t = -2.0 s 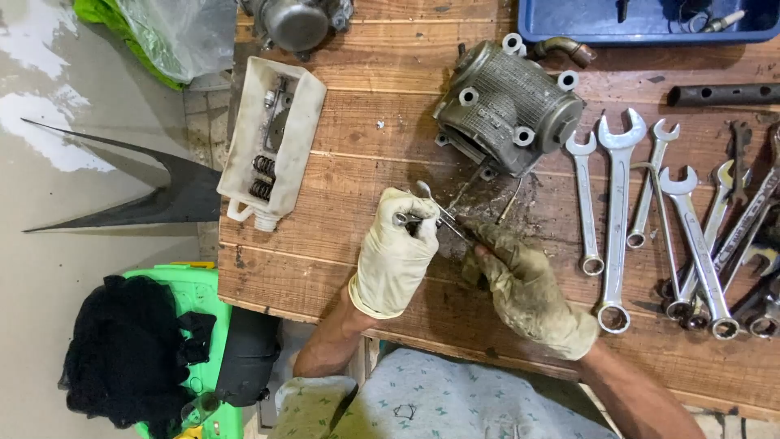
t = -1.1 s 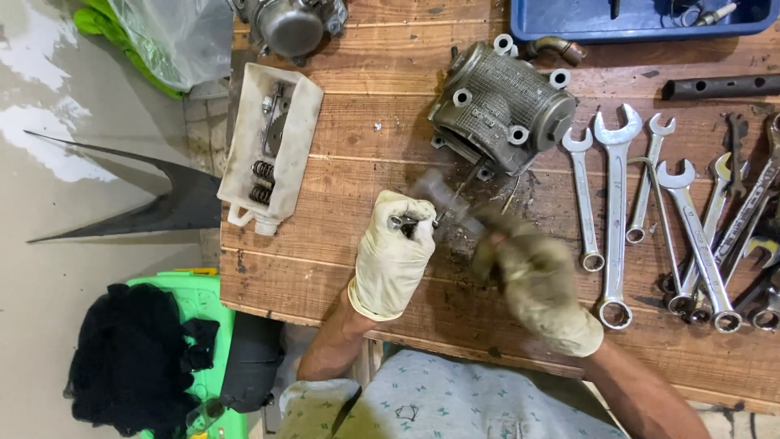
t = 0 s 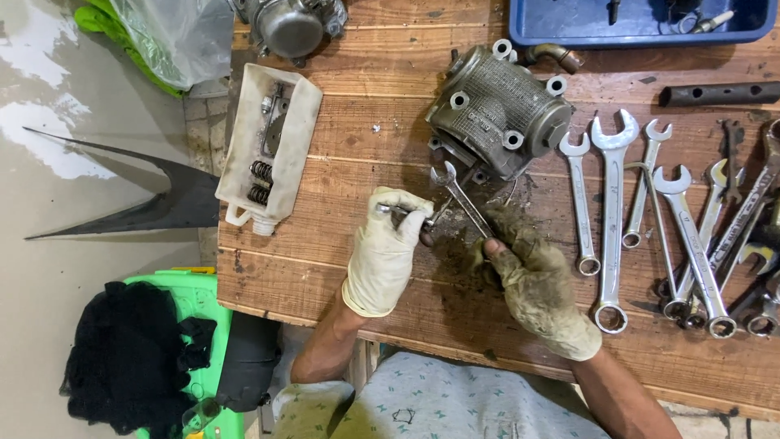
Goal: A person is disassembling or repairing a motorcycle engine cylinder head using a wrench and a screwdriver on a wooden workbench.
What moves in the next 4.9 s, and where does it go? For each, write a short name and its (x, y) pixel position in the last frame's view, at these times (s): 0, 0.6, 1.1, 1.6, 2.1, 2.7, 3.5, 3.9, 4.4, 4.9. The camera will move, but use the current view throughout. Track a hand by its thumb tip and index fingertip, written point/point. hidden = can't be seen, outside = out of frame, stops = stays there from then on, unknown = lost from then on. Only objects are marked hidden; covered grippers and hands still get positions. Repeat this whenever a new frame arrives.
silver open-end wrench: (475, 217) (454, 229) (533, 190) (506, 190) (501, 192) (442, 236) (448, 235) (450, 234) (438, 234) (448, 208)
small silver ring wrench: (403, 212) (412, 217) (408, 217) (400, 220) (397, 221) (396, 217) (390, 212) (388, 220) (390, 223) (396, 229)
left hand: (424, 206)/(413, 205) (431, 211)/(423, 206) (429, 212)/(424, 209) (420, 211)/(415, 210) (419, 211)/(413, 207) (418, 213)/(412, 209) (407, 209)/(407, 206) (405, 214)/(397, 205) (406, 215)/(399, 208) (412, 216)/(415, 215)
right hand: (484, 231)/(483, 219) (479, 259)/(472, 237) (479, 267)/(466, 246) (476, 269)/(455, 256) (489, 268)/(478, 245) (483, 257)/(476, 239) (469, 273)/(469, 239) (472, 270)/(470, 233) (469, 260)/(448, 226) (470, 264)/(471, 237)

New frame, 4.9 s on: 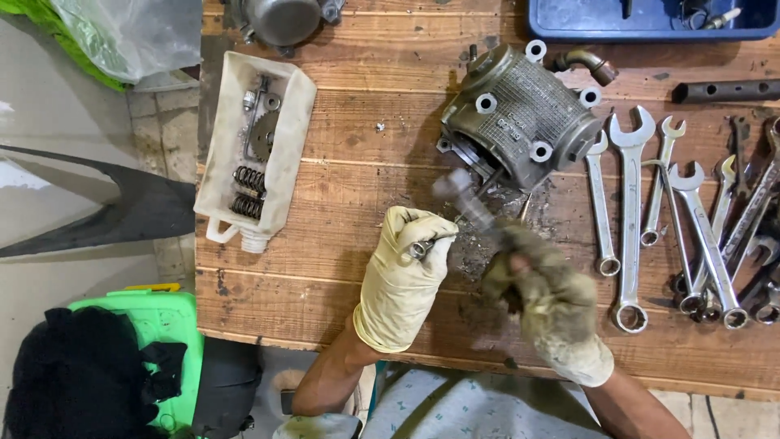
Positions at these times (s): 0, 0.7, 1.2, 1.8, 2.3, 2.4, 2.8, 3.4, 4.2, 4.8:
silver open-end wrench: (485, 219) (496, 226) (501, 224) (507, 222) (476, 252) (471, 258) (526, 228) (573, 219) (617, 132) (636, 88)
small silver ring wrench: (427, 245) (422, 249) (419, 249) (419, 246) (427, 250) (422, 251) (420, 248) (424, 248) (425, 255) (485, 250)
long thin steel bolt: (486, 187) (486, 187) (486, 187) (486, 187) (486, 187) (486, 187) (486, 187) (486, 187) (487, 208) (536, 201)
left hand: (443, 230)/(450, 229) (444, 234)/(449, 239) (446, 234)/(449, 233) (442, 234)/(448, 232) (446, 233)/(455, 231) (443, 234)/(452, 232) (442, 234)/(451, 235) (444, 236)/(453, 236) (445, 246)/(452, 251) (509, 249)/(523, 251)
right hand: (513, 280)/(517, 252) (545, 306)/(544, 271) (500, 325)/(509, 321) (532, 288)/(532, 270) (572, 285)/(583, 312) (517, 290)/(504, 300) (546, 321)/(562, 280) (527, 348)/(568, 304) (595, 165)/(617, 148) (603, 107)/(604, 100)

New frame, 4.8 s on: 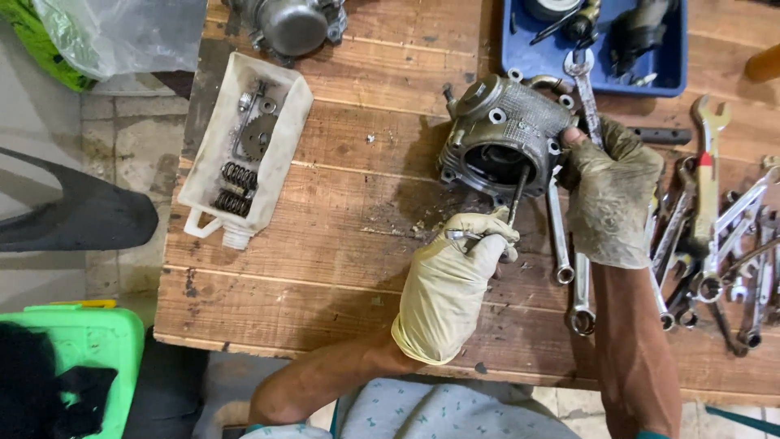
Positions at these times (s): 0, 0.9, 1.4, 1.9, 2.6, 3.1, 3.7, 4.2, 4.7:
silver open-end wrench: (591, 116) (529, 208) (501, 249) (549, 256) (474, 266) (476, 265) (487, 230) (447, 246) (435, 264)
small silver ring wrench: (475, 238) (416, 227) (401, 227) (407, 218) (414, 244) (412, 245) (410, 247) (407, 247) (391, 232)
long thin steel bolt: (517, 199) (484, 210) (469, 213) (468, 212) (474, 205) (474, 205) (457, 228) (479, 204) (518, 195)
left hand: (497, 237)/(509, 237) (449, 226)/(450, 226) (430, 228)/(437, 219) (426, 219)/(437, 208) (419, 228)/(423, 239) (417, 236)/(425, 207) (421, 263)/(419, 242) (411, 255)/(403, 242) (388, 232)/(385, 219)
right hand: (567, 129)/(567, 124) (535, 213)/(547, 224) (489, 230)/(495, 235) (564, 240)/(564, 225) (478, 239)/(479, 240) (469, 228)/(477, 242) (501, 239)/(514, 268) (478, 278)/(479, 269) (478, 287)/(480, 282)

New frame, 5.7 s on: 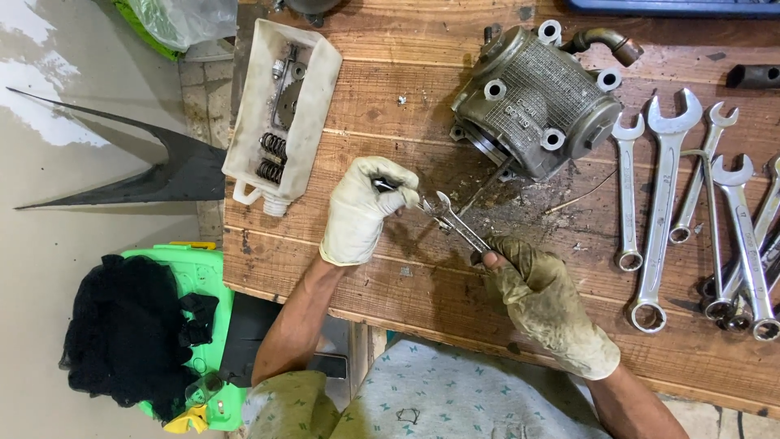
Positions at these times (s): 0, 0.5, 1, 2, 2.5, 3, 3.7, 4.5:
silver open-end wrench: (472, 238) (508, 209) (580, 197) (493, 255) (490, 260) (493, 260) (508, 238) (480, 226)
small silver ring wrench: (408, 199) (413, 202) (414, 202) (410, 204) (413, 204) (412, 207) (414, 206) (437, 222)
left hand: (424, 193)/(408, 178) (404, 184)/(400, 181) (404, 187)/(402, 183) (401, 191)/(399, 187) (403, 191)/(401, 189) (402, 193)/(400, 191) (400, 183)/(411, 159) (421, 213)/(449, 201)
right hand: (496, 265)/(502, 272) (532, 256)/(522, 256) (537, 282)/(556, 270) (536, 279)/(530, 279) (548, 325)/(518, 276) (536, 305)/(523, 291) (542, 286)/(568, 278) (499, 265)/(485, 271)

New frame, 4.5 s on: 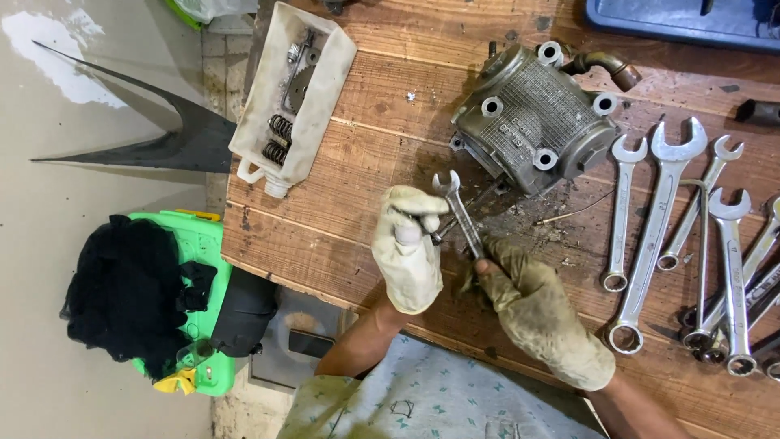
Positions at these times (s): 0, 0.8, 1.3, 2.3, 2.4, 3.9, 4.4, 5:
silver open-end wrench: (469, 232) (454, 252) (539, 208) (483, 235) (552, 217) (461, 267) (470, 267) (528, 273)
small silver ring wrench: (420, 224) (414, 259) (413, 263) (413, 237) (411, 238) (419, 246) (420, 251) (384, 238)
long thin steel bolt: (483, 196) (483, 196) (483, 196) (483, 196) (483, 196) (483, 196) (483, 196) (459, 226)
left hand: (405, 215)/(436, 205) (385, 190)/(404, 188) (374, 203)/(392, 200) (364, 221)/(383, 219) (367, 221)/(385, 219) (363, 224)/(380, 223) (382, 240)/(410, 236) (359, 220)/(394, 239)
right hand: (483, 271)/(468, 276) (488, 290)/(482, 294) (539, 263)/(534, 268) (503, 276)/(518, 295) (561, 267)/(566, 289) (521, 271)/(519, 261) (551, 288)/(564, 271) (557, 286)/(555, 262)

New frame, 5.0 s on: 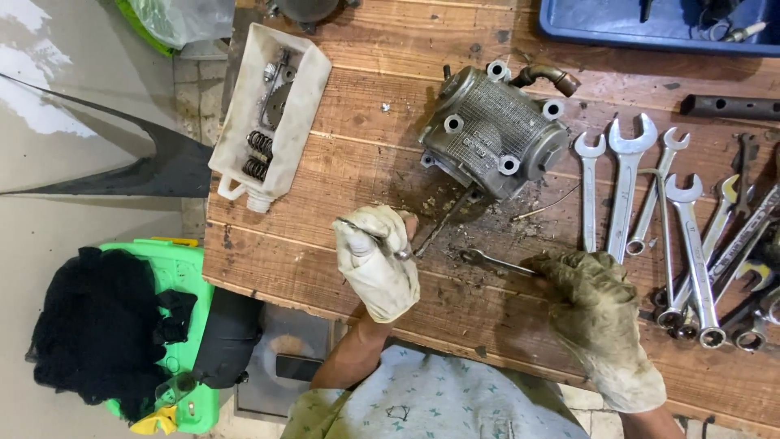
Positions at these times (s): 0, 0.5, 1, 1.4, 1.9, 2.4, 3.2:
small silver ring wrench: (373, 237) (422, 234) (467, 233) (516, 227) (494, 240) (438, 224) (389, 248)
grey engine cylinder head: (492, 132) (492, 132) (508, 124) (523, 119) (515, 127) (498, 118) (506, 120)
long thin steel bolt: (445, 221) (455, 208) (495, 201) (536, 190) (519, 205) (468, 203) (467, 202)
left hand: (348, 220)/(383, 237) (438, 233)/(438, 246) (488, 250)/(500, 253) (551, 248)/(553, 254) (522, 257)/(511, 280) (453, 236)/(462, 239) (381, 253)/(399, 231)
right hand: (540, 276)/(536, 253) (496, 229)/(564, 134) (520, 184)/(579, 74) (547, 184)/(579, 57) (535, 187)/(580, 66) (500, 172)/(573, 92) (476, 283)/(449, 253)

